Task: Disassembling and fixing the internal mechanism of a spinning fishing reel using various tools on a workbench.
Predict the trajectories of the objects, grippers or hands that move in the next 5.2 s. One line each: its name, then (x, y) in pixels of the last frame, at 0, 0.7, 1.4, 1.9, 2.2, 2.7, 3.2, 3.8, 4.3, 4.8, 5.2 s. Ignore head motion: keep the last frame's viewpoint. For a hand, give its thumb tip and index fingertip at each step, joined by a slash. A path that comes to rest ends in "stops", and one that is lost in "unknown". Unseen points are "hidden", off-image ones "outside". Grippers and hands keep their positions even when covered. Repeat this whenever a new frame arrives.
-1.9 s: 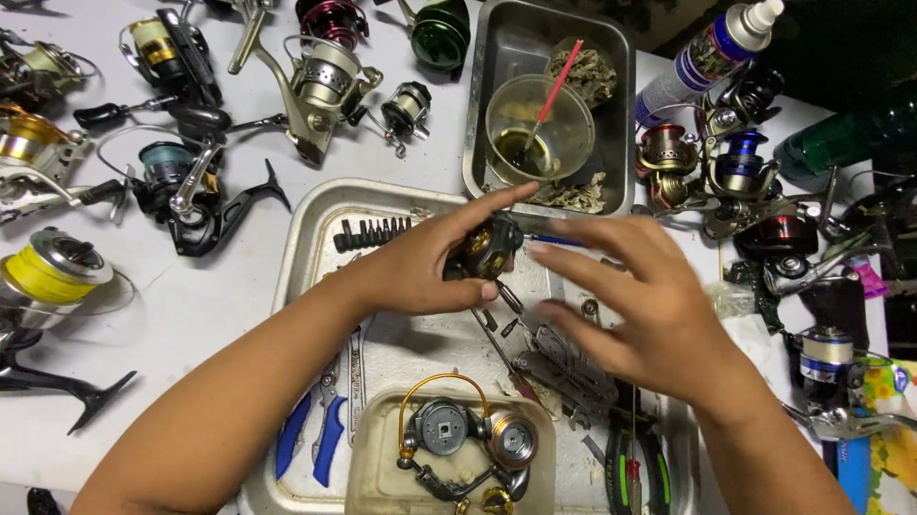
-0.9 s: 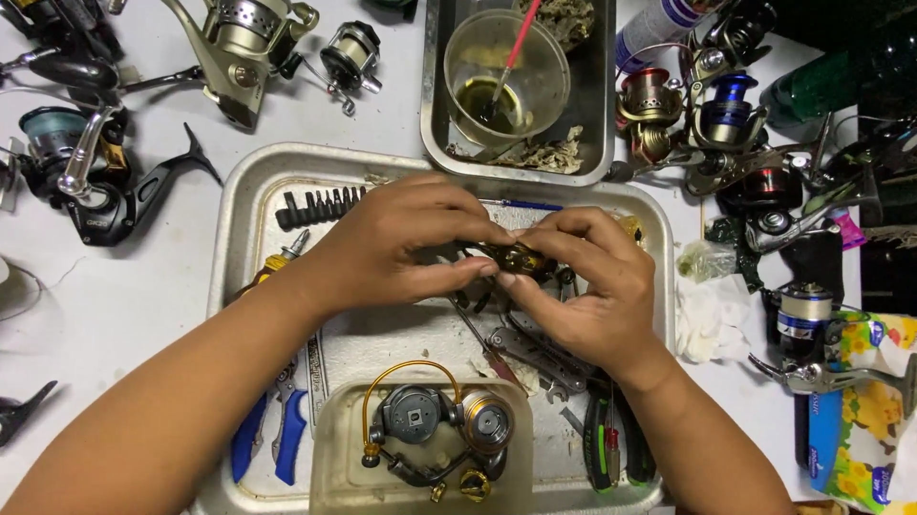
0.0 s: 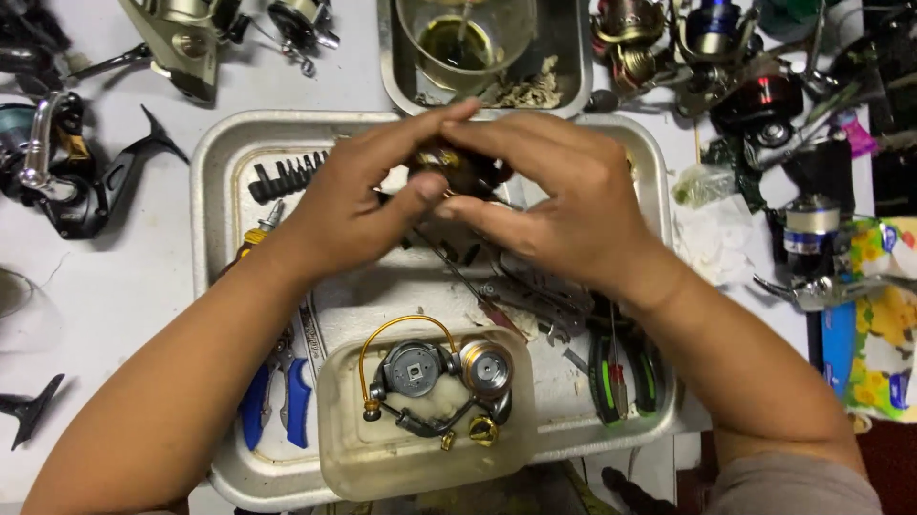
black and gold reel body: (456, 166) (438, 45) (379, 39) (404, 59) (432, 99) (437, 107) (440, 111) (442, 111) (456, 121) (458, 126) (463, 130)
red-handled paintbrush: (466, 21) (466, 21) (466, 21) outside outside outside (611, 53) outside outside stops
thin wooden stick: hidden hidden (561, 228) (561, 228) (561, 228) (561, 228) (561, 228) (561, 228) (561, 228) (578, 163) (605, 61)
left hand: (443, 182)/(472, 107) (381, 30)/outside (322, 30)/outside (392, 61)/(415, 8) (430, 107)/(452, 46) (449, 116)/(458, 56) (453, 121)/(424, 51) (454, 122)/(439, 57) (465, 134)/(474, 90) (474, 140)/(484, 90) (469, 156)/(486, 104)
right hand: (439, 212)/(450, 133) (575, 230)/(604, 252) (599, 176)/(595, 165) outside outside outside (643, 40)/(640, 24) outside (565, 188)/(578, 197) (571, 172)/(574, 174) (631, 35)/(648, 10)

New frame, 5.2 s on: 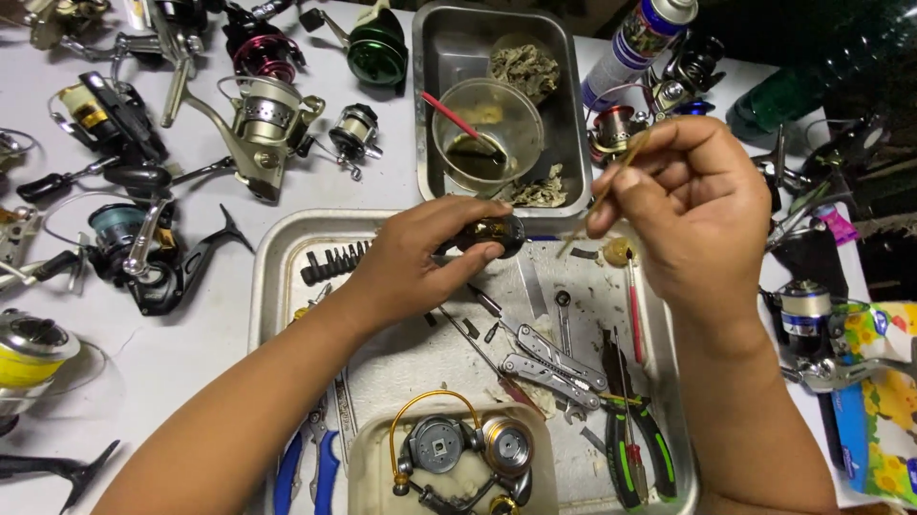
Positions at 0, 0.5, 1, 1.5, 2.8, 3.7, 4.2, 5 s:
thin wooden stick: (602, 193) (564, 199) (688, 206) hidden (556, 308) stops
thin wooden stick: hidden hidden hidden hidden hidden (696, 414) (625, 350) (612, 350)
screwdriver with clear and red handle: (632, 441) (632, 441) (632, 441) (632, 441) hidden (739, 488) (655, 428) (647, 436)
left hand: (495, 254)/(508, 213) (499, 263)/(511, 225) (501, 250)/(507, 216) (488, 226)/(492, 200) (496, 233)/(501, 204) (489, 231)/(494, 203) (486, 223)/(489, 199) (492, 227)/(495, 202)
right hand: (621, 170)/(632, 156) (569, 203)/(583, 181) (652, 235)/(667, 197) (696, 355)/(690, 351) (646, 411)/(657, 405) (726, 443)/(727, 436) (649, 380)/(649, 368) (636, 428)/(646, 443)

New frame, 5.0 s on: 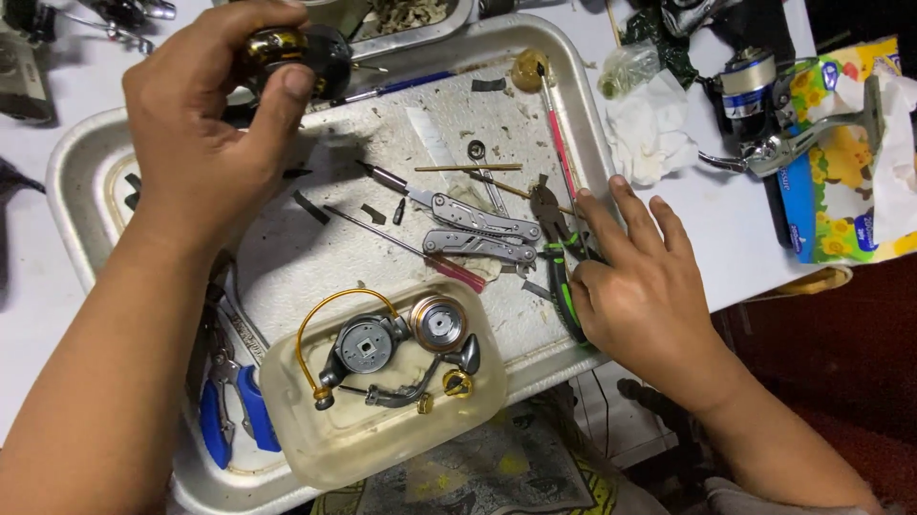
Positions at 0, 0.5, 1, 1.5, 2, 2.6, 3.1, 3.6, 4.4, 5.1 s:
black and gold reel body: (298, 63) (303, 65) (312, 87) (312, 91) (323, 97) (325, 105) (334, 111) (332, 115) (335, 115) (327, 119)
thin yellowish stick: hidden (583, 244) (527, 129) (367, 8) (380, 34) (381, 53) (382, 53) (389, 69) (398, 57) (388, 59)
left hand: (300, 61)/(300, 22) (307, 66)/(309, 25) (327, 107)/(327, 56) (334, 120)/(326, 54) (343, 125)/(338, 65) (343, 125)/(336, 69) (345, 130)/(343, 75) (344, 131)/(350, 87) (342, 131)/(345, 81) (344, 130)/(343, 81)
right hand: (574, 272)/(587, 284) (606, 267)/(603, 269) (539, 95)/(525, 77) (359, 31)/(358, 11) (371, 55)/(370, 36) (347, 77)/(365, 49) (352, 78)/(365, 53) (365, 86)/(371, 74) (360, 91)/(385, 73) (370, 104)/(363, 103)

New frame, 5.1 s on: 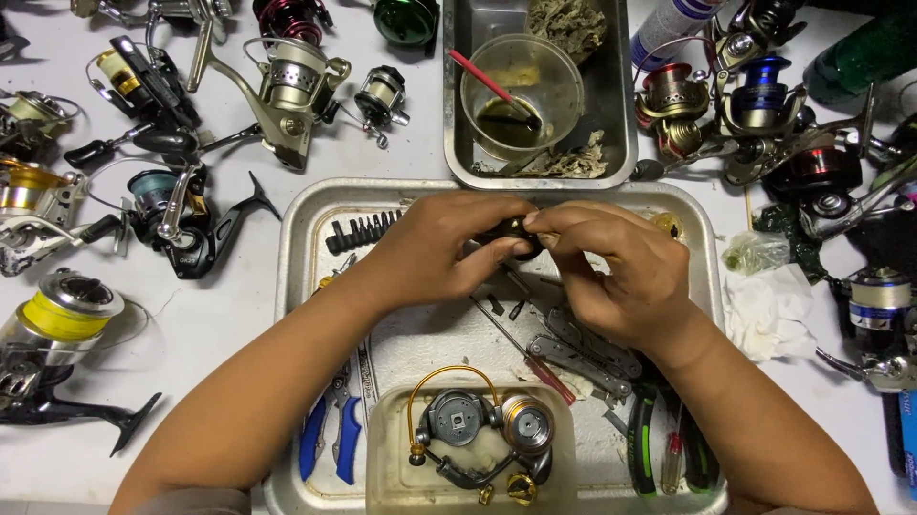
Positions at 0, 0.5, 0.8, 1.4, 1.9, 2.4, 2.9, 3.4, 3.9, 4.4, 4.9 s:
thin yellowish stick: (587, 221) (581, 220) (577, 219) (589, 228) (589, 228) (593, 231) (588, 219) (597, 232) (598, 235) stops
right hand: (557, 242)/(560, 246) (557, 240)/(557, 240) (574, 233)/(577, 222) (573, 240)/(576, 232) (573, 241)/(578, 234) (570, 240)/(579, 229) (567, 232)/(582, 225) (572, 238)/(588, 233) (569, 235)/(584, 235) (568, 244)/(560, 242) (568, 242)/(579, 247)

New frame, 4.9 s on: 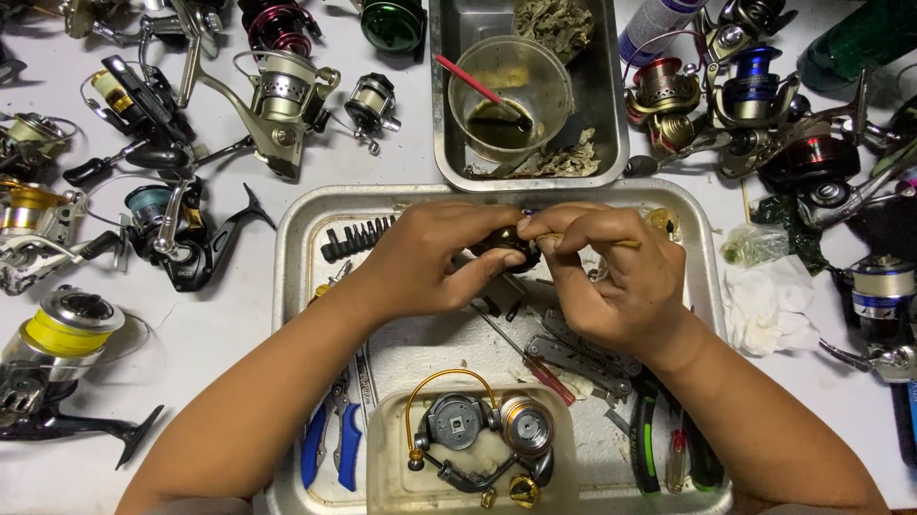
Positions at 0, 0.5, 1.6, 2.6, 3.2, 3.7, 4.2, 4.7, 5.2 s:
black and gold reel body: (507, 246) (504, 236) (499, 235) (500, 234) (505, 248) (477, 195) (471, 197) (476, 204) (485, 213)
thin yellowish stick: (582, 239) (577, 240) (571, 223) (561, 229) (557, 238) (550, 132) (520, 116) (493, 102) (571, 156)
left hand: (515, 257)/(523, 223) (513, 246)/(523, 214) (514, 242)/(520, 207) (513, 244)/(524, 205) (516, 247)/(532, 220) (477, 189)/(492, 171) (476, 184)/(489, 156) (486, 204)/(497, 170) (495, 225)/(506, 182)
right hand: (556, 244)/(566, 248) (570, 253)/(562, 239) (540, 228)/(561, 229) (526, 218)/(542, 230) (544, 244)/(568, 248) (568, 76)/(554, 93) (503, 118)/(500, 110) (502, 80)/(495, 68) (585, 156)/(583, 144)

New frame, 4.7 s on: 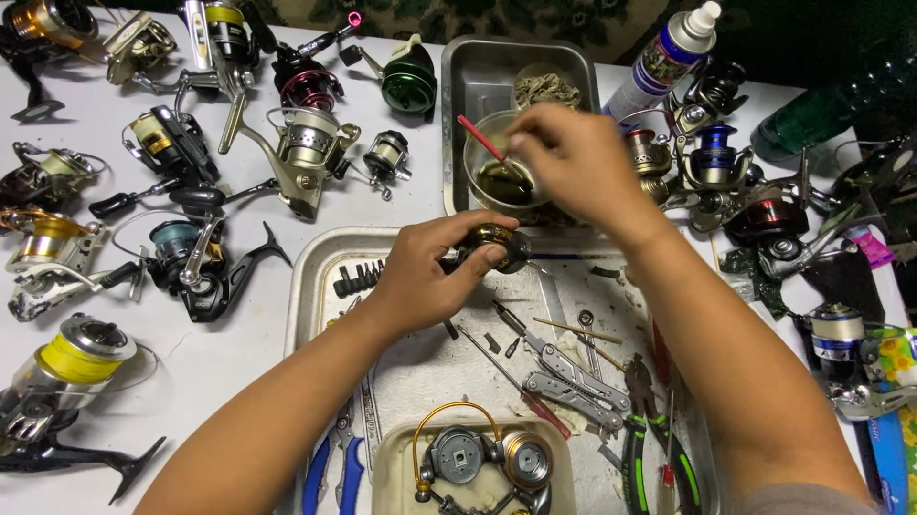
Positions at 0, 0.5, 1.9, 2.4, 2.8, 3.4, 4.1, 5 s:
black and gold reel body: (494, 248) (500, 256) (505, 265) (509, 271) stops
thin yellowish stick: (504, 162) (580, 211) (565, 257) (558, 255) (572, 242) (575, 244) (570, 241) (578, 241)
left hand: (504, 248)/(513, 219) (509, 266)/(518, 230) (512, 272)/(522, 246) (515, 274)/(524, 248) (514, 279)/(524, 247) (515, 282)/(523, 252) stops
right hand: (512, 144)/(507, 134) (592, 212)/(589, 202) (549, 264)/(557, 260) (557, 264)/(560, 261) (558, 250)/(573, 245) (557, 255)/(573, 246) (541, 257)/(555, 237) (546, 260)/(555, 243)

